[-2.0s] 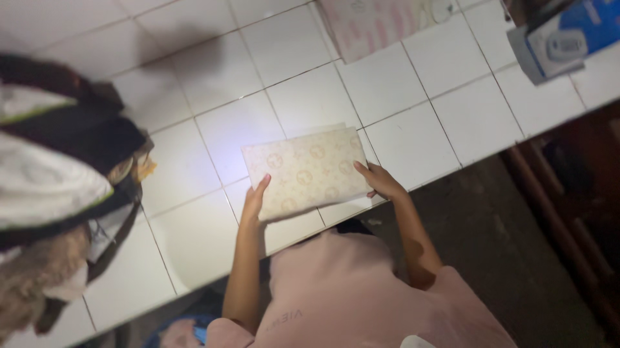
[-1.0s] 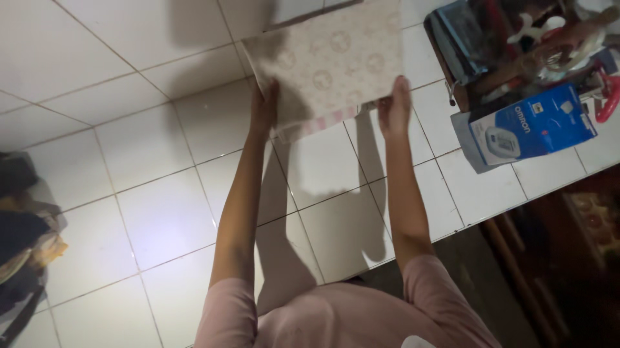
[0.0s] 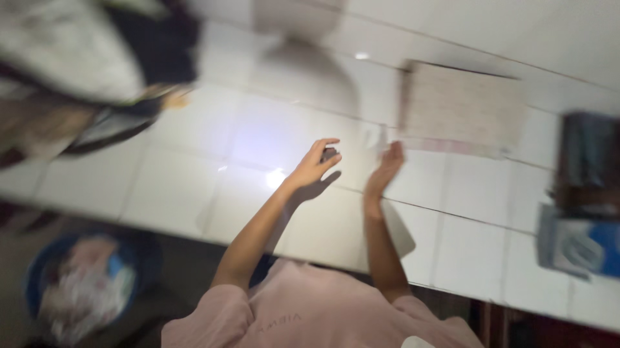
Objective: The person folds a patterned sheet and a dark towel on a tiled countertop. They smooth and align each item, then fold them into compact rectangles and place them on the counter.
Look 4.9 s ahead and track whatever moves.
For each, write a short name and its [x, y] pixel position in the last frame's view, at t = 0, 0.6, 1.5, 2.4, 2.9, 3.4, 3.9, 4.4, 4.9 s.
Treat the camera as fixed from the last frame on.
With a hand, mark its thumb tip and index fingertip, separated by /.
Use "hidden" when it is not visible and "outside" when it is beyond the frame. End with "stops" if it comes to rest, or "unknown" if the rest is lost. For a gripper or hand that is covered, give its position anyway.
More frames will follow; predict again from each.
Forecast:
dark cloth with white patterned panel and green trim: [97, 48] [97, 48] [97, 48] [97, 48] [97, 48] [97, 48] [97, 48] [256, 134] [344, 184]
left hand: [335, 157]/[333, 144] [144, 250]/[133, 239] [54, 259]/[28, 254] [19, 264]/outside [12, 273]/outside [17, 283]/outside [94, 277]/[47, 280] [190, 231]/[142, 222] [270, 202]/[236, 184]
right hand: [387, 151]/[400, 143] [155, 249]/[147, 225] [43, 281]/[24, 267] outside outside [38, 308]/[24, 280] [91, 340]/[72, 311] [286, 187]/[304, 170] [442, 251]/[450, 232]

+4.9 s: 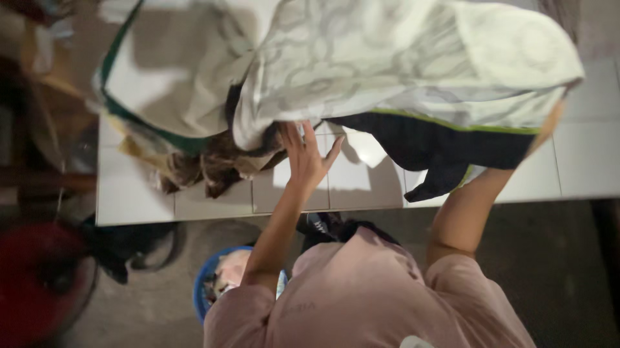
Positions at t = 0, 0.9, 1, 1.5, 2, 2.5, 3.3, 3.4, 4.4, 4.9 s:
dark cloth with white patterned panel and green trim: [407, 82] [358, 130] [354, 123] [392, 134] [393, 74] [346, 70] [376, 95] [379, 92] [397, 93] [411, 137]
left hand: [339, 140]/[303, 121] [337, 77]/[339, 62] [319, 72]/[322, 54] [284, 139]/[285, 117] [237, 52]/[241, 25] [244, 146]/[249, 120] [220, 163]/[213, 160] [235, 150]/[227, 146] [437, 156]/[441, 139] [418, 165]/[420, 153]
right hand: [556, 92]/[553, 72] [377, 139]/[391, 102] [391, 132]/[393, 113] [534, 104]/[558, 58] [610, 12]/outside [528, 138]/[524, 123] [604, 144]/[610, 138] [599, 127]/[604, 121] [468, 158]/[469, 151] [584, 159]/[575, 148]

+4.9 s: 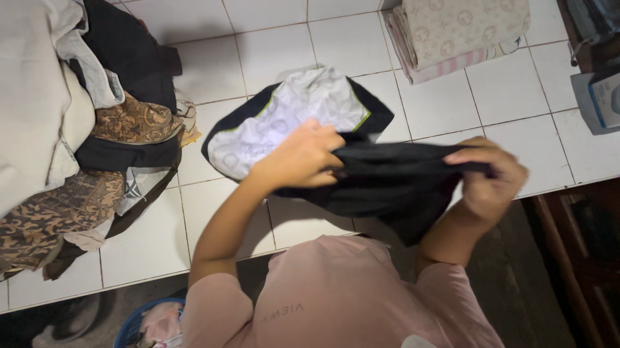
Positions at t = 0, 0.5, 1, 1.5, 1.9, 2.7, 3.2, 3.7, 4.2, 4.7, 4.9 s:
dark cloth with white patterned panel and green trim: [329, 155] [385, 140] [342, 122] [356, 146] [377, 143] [355, 136] [340, 165] [334, 177] [332, 184] [333, 187] [330, 166]
left hand: [335, 183]/[335, 171] [276, 142]/[277, 128] [294, 123]/[264, 95] [307, 120]/[274, 99] [253, 102]/[243, 92] [262, 166]/[263, 159] [253, 158]/[245, 141] [253, 169]/[249, 165] [253, 167]/[249, 160] [251, 182]/[248, 169] [214, 146]/[208, 141]
right hand: [467, 163]/[457, 154] [542, 114]/[552, 102] [490, 98]/[484, 100] [523, 146]/[507, 144] [559, 123]/[549, 140] [513, 86]/[506, 87] [471, 84]/[468, 82] [440, 111]/[437, 107] [433, 120]/[440, 110] [455, 121]/[456, 114] [476, 112]/[480, 102]

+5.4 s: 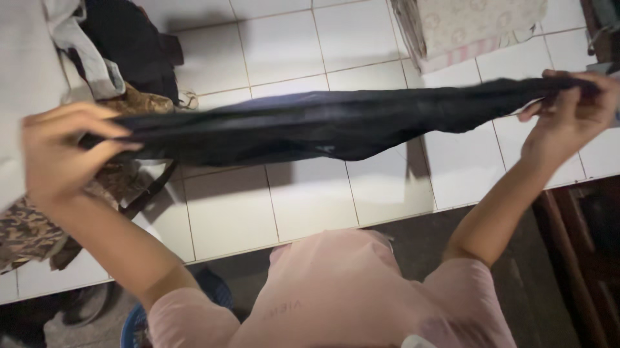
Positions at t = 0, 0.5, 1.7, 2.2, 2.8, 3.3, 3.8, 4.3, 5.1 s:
dark cloth with white patterned panel and green trim: [334, 124] [305, 87] [322, 150] [326, 155] [322, 147] [320, 141] [320, 156] [315, 151] [309, 152]
left hand: [132, 131]/[120, 126] [100, 86]/[99, 84] [224, 169]/[207, 161] [213, 96]/[203, 97] [204, 90]/[188, 86] [296, 105]/[288, 77] [276, 91]/[269, 90] [275, 139]/[260, 112] [271, 224]/[280, 208]
right hand: [560, 81]/[567, 78] [521, 43]/[534, 37] [440, 125]/[448, 123] [424, 76]/[432, 73] [426, 64]/[435, 62] [320, 99]/[320, 78] [332, 83]/[339, 80] [312, 129]/[310, 102] [305, 101]/[292, 85]

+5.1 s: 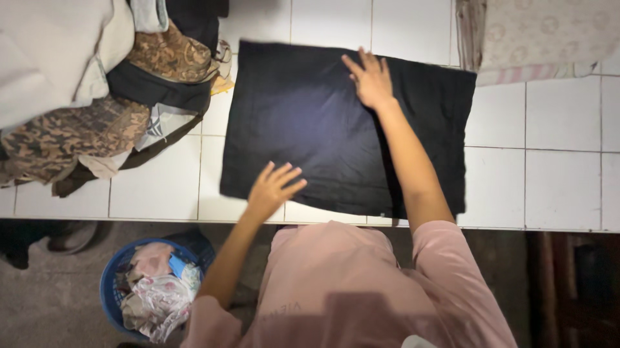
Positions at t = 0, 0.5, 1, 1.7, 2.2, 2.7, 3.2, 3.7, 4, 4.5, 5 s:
dark cloth with white patterned panel and green trim: [347, 130] [349, 112] [350, 113] [345, 115] [341, 117] [341, 116] [351, 118] [398, 125] [359, 82] [337, 115] [336, 130]
left hand: [292, 193]/[305, 180] [264, 102]/[272, 83] [270, 104]/[256, 82] [261, 111]/[248, 95] [266, 132]/[241, 114] [289, 159]/[276, 152] [266, 118]/[258, 114] [255, 93]/[239, 64] [238, 44]/[233, 26] [264, 166]/[268, 162] [264, 117]/[245, 100]
right hand: [353, 77]/[344, 56] [407, 84]/[414, 54] [309, 166]/[315, 157] [322, 193]/[320, 172] [310, 185]/[307, 161] [398, 69]/[414, 56] [455, 64]/[451, 60] [541, 107]/[542, 96] [486, 47]/[505, 33] [417, 172]/[421, 154] [417, 124]/[422, 123]

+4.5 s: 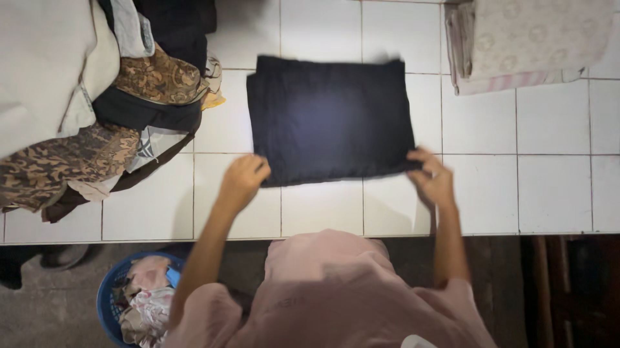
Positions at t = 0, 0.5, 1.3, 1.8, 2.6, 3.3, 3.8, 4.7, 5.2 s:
dark cloth with white patterned panel and green trim: [331, 121] [331, 135] [329, 134] [333, 125] [336, 118] [334, 117] [330, 120] [309, 121] [311, 121]
left hand: [263, 173]/[266, 169] [261, 125]/[242, 109] [261, 111]/[251, 104] [268, 86]/[255, 76] [268, 57]/[257, 57] [265, 63]/[256, 68] [321, 138]/[306, 108] [225, 97]/[212, 96] [270, 150]/[252, 145]
right hand: [413, 173]/[415, 155] [410, 126]/[415, 125] [393, 115]/[392, 110] [413, 81]/[416, 80] [403, 75]/[409, 73] [397, 63]/[411, 64] [322, 104]/[316, 84] [336, 84]/[338, 79] [333, 87]/[353, 76]

